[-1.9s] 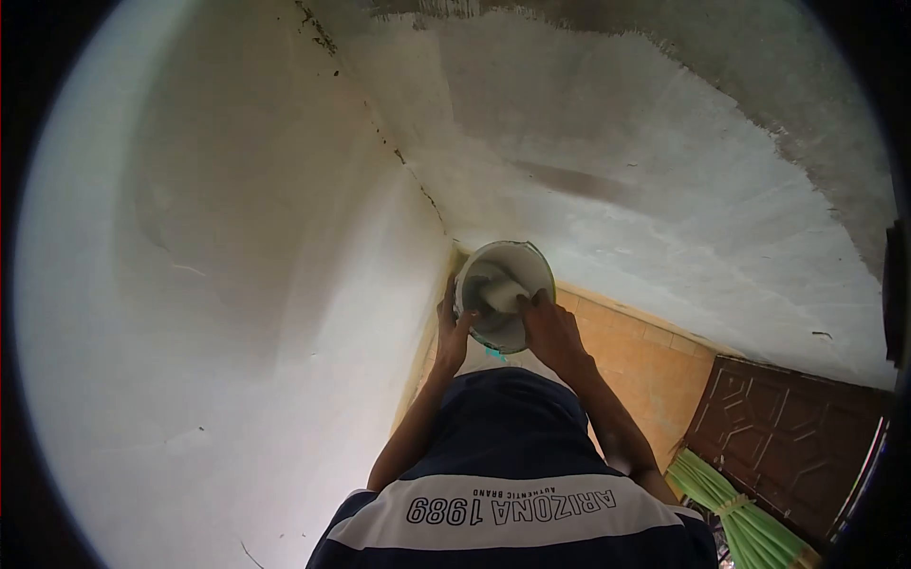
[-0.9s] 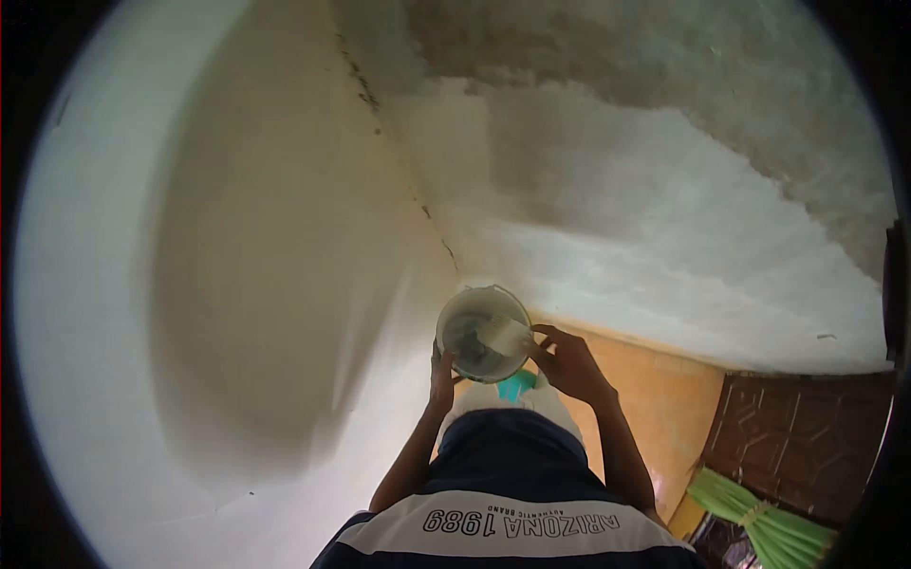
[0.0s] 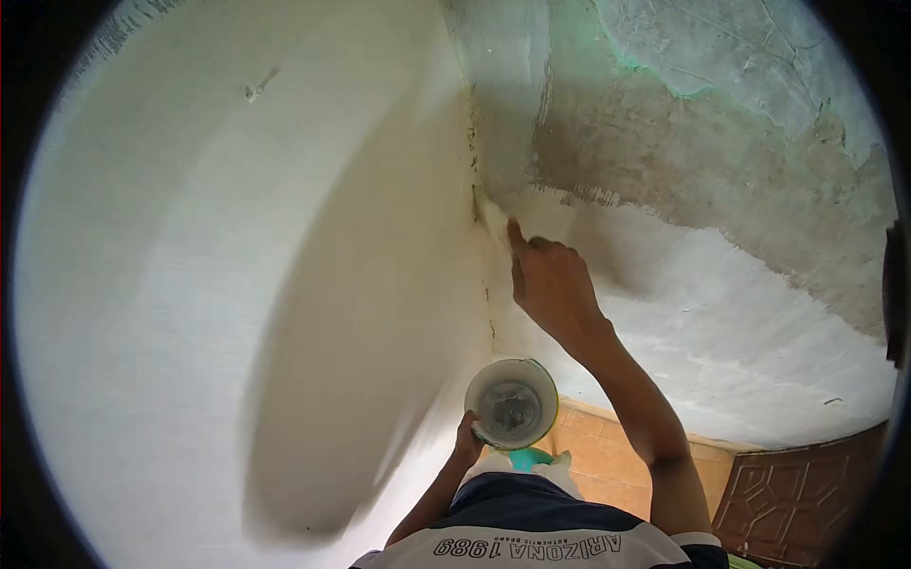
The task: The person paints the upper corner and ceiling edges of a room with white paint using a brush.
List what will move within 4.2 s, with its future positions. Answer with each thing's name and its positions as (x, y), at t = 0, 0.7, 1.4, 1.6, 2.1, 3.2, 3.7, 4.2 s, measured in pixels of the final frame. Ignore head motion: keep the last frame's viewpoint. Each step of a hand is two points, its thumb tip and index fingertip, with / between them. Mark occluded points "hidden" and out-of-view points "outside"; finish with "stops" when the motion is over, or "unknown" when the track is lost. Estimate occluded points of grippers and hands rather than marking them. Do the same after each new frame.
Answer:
small paint bucket: (511, 403) (508, 412) (509, 408) (504, 409) (505, 429) (500, 419) (503, 405) (503, 405)
paintbrush with red-tipped handle: (501, 230) (490, 184) (507, 143) (497, 216) (516, 145) (495, 215) (494, 201) (499, 237)
left hand: (475, 414)/(488, 408) (476, 420)/(483, 411) (486, 427)/(486, 408) (484, 432)/(482, 415) (481, 441)/(481, 432) (483, 443)/(472, 423) (478, 424)/(475, 403) (478, 420)/(477, 400)
right hand: (524, 267)/(516, 226) (508, 234)/(508, 182) (533, 197)/(533, 139) (516, 260)/(515, 217) (535, 196)/(533, 164) (507, 258)/(508, 223) (507, 241)/(507, 203) (512, 268)/(516, 238)

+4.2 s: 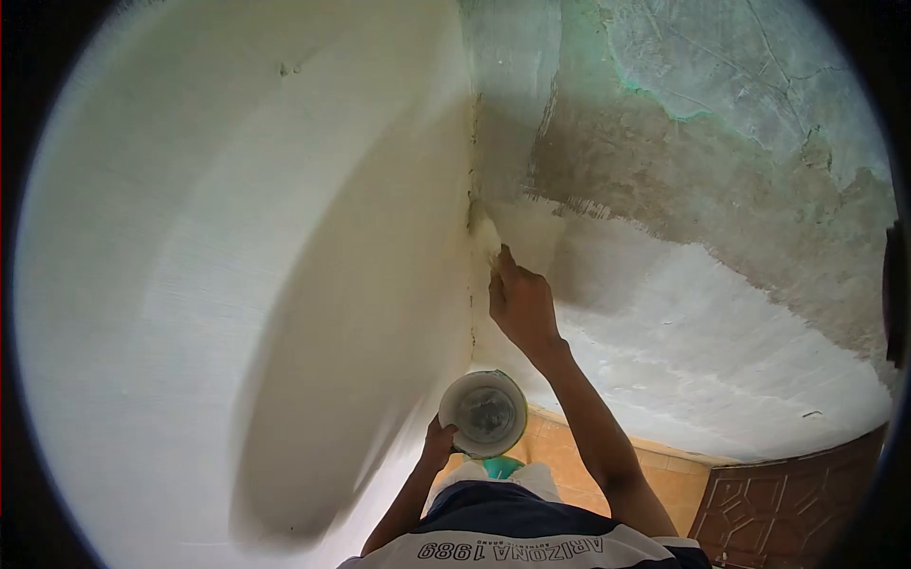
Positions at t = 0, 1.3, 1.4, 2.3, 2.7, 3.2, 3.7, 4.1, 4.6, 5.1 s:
paintbrush with red-tipped handle: (491, 245) (489, 257) (488, 276) (490, 265) (533, 105) (497, 223) (508, 93) (491, 165) (500, 146) (502, 14)
left hand: (458, 428)/(457, 408) (451, 425)/(451, 405) (451, 425)/(450, 404) (454, 424)/(453, 407) (451, 424)/(451, 409) (449, 427)/(448, 412) (450, 426)/(448, 408) (446, 423)/(440, 401) stops
right hand: (502, 276)/(507, 247) (500, 283)/(507, 271) (502, 291)/(505, 287) (503, 291)/(503, 268) (543, 157)/(547, 119) (517, 241)/(524, 237) (525, 143)/(529, 132) (505, 209)/(513, 193) (526, 163)/(529, 167) (510, 31)/(512, 58)

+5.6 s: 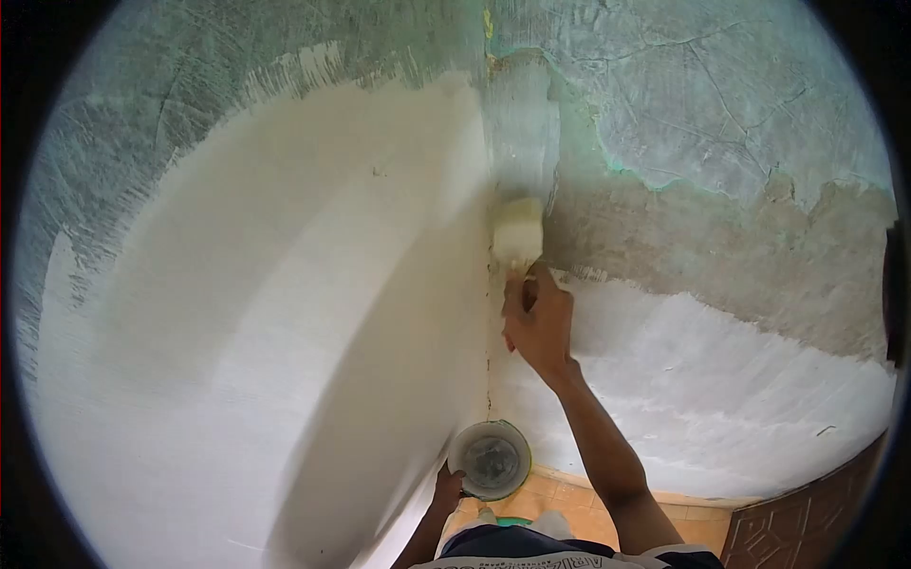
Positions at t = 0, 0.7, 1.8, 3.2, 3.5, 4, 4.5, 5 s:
small paint bucket: (490, 459) (491, 458) (490, 457) (484, 466) (490, 477) (504, 494) (530, 499) (576, 493)
paintbrush with red-tipped handle: (517, 257) (522, 190) (527, 143) (508, 334) (507, 372) (518, 322) (578, 451) (564, 486)
left hand: (464, 474)/(458, 453) (467, 472)/(463, 454) (467, 471)/(464, 452) (465, 486)/(458, 465) (470, 497)/(462, 479) (488, 517)/(476, 501) (508, 521)/(493, 500) (547, 513)/(539, 484)
right hand: (508, 282)/(516, 290) (522, 223)/(535, 234) (525, 153)/(518, 175) (502, 340)/(495, 351) (501, 372)/(494, 383) (510, 331)/(508, 345) (595, 465)/(584, 452) (577, 500)/(565, 485)

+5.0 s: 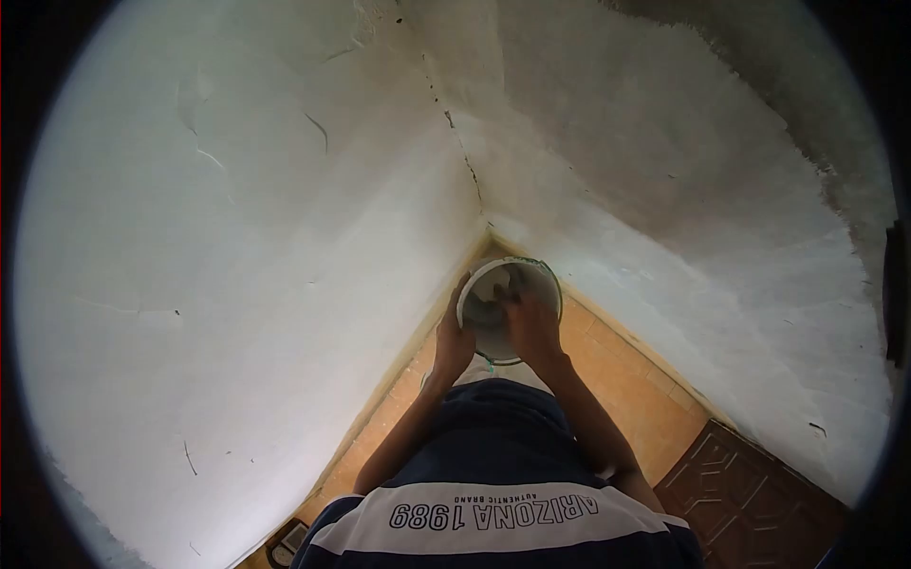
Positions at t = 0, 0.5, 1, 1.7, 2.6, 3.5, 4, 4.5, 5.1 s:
small paint bucket: (508, 304) (501, 299) (504, 303) (491, 279) (472, 274) (495, 247) (468, 224) (459, 212) (445, 198)
paintbrush with red-tipped handle: (497, 289) (491, 294) (495, 295) (487, 268) (466, 271) (486, 254) (482, 186) (443, 60) hidden
left hand: (464, 319)/(464, 276) (459, 325)/(454, 278) (466, 325)/(460, 285) (445, 293)/(446, 246) (425, 279)/(437, 239) (447, 253)/(465, 209) (427, 232)/(436, 197) (421, 224)/(430, 197) (411, 219)/(419, 192)
right hand: (509, 315)/(498, 288) (504, 324)/(496, 300) (507, 326)/(498, 299) (481, 291)/(488, 272) (464, 295)/(465, 279) (491, 278)/(496, 260) (474, 228)/(475, 214) (416, 101)/(435, 95) unknown

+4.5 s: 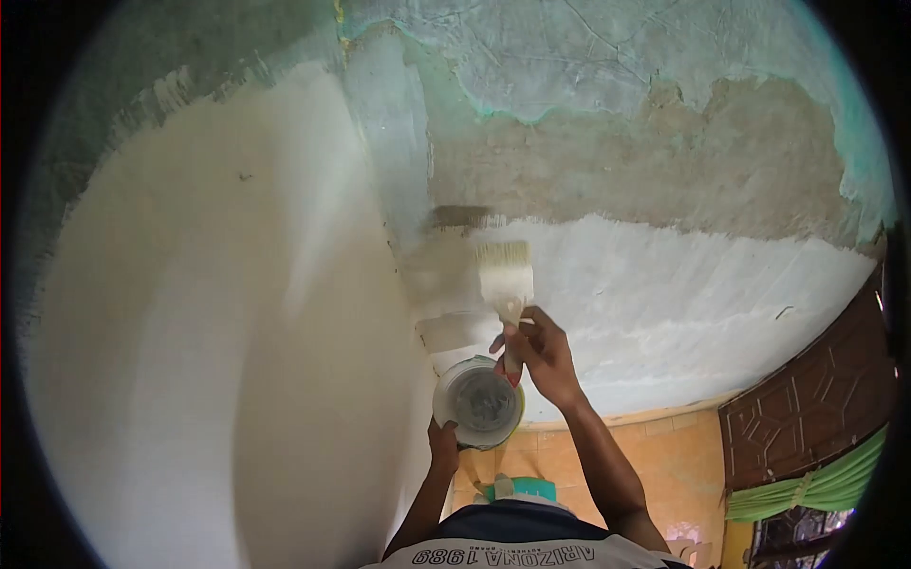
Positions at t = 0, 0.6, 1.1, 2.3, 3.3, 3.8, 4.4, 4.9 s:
small paint bucket: (478, 401) (465, 396) (460, 395) (456, 393) (453, 394) (458, 397) stops
paintbrush with red-tipped handle: (508, 300) (423, 122) (418, 104) (430, 93) (450, 239) (439, 159) (442, 185) (430, 163)
left hand: (457, 424)/(448, 402) (451, 423)/(440, 403) (445, 418)/(443, 406) (443, 418)/(440, 406) (439, 419)/(436, 404) (442, 422)/(436, 407) stops
right hand: (510, 329)/(505, 322) (419, 133)/(421, 149) (414, 105)/(411, 119) (422, 94)/(421, 106) (450, 232)/(444, 240) (437, 162)/(437, 180) (440, 186)/(447, 196) (426, 155)/(436, 162)

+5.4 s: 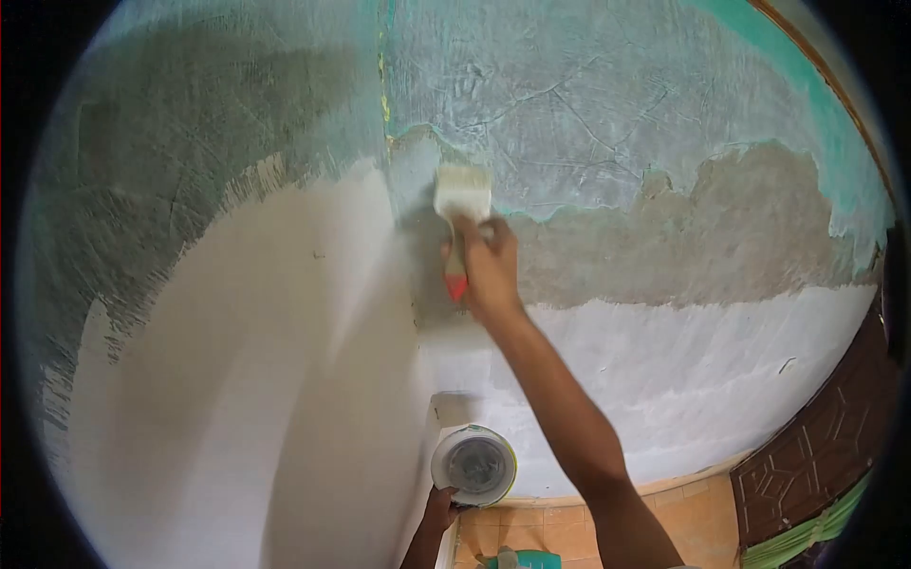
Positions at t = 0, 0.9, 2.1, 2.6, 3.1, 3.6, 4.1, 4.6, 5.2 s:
small paint bucket: (474, 465) (471, 465) (481, 463) (534, 485) (531, 487) (476, 515) stops
paintbrush with red-tipped handle: (461, 216) (455, 299) (513, 400) (525, 480) (534, 493) (496, 388) (471, 366) (467, 358) (463, 373)
left hand: (457, 488)/(454, 474) (456, 487)/(452, 472) (466, 485)/(453, 466) (509, 506)/(497, 469) (515, 512)/(496, 486) (477, 541)/(451, 529) (474, 540)/(449, 526) (466, 539)/(447, 518) (464, 538)/(447, 518)
right hand: (458, 214)/(464, 220) (452, 298)/(460, 299) (513, 409)/(519, 404) (541, 496)/(531, 484) (552, 496)/(544, 486) (493, 389)/(482, 398) (466, 361)/(453, 368) (465, 358)/(453, 367) (461, 365)/(448, 375)

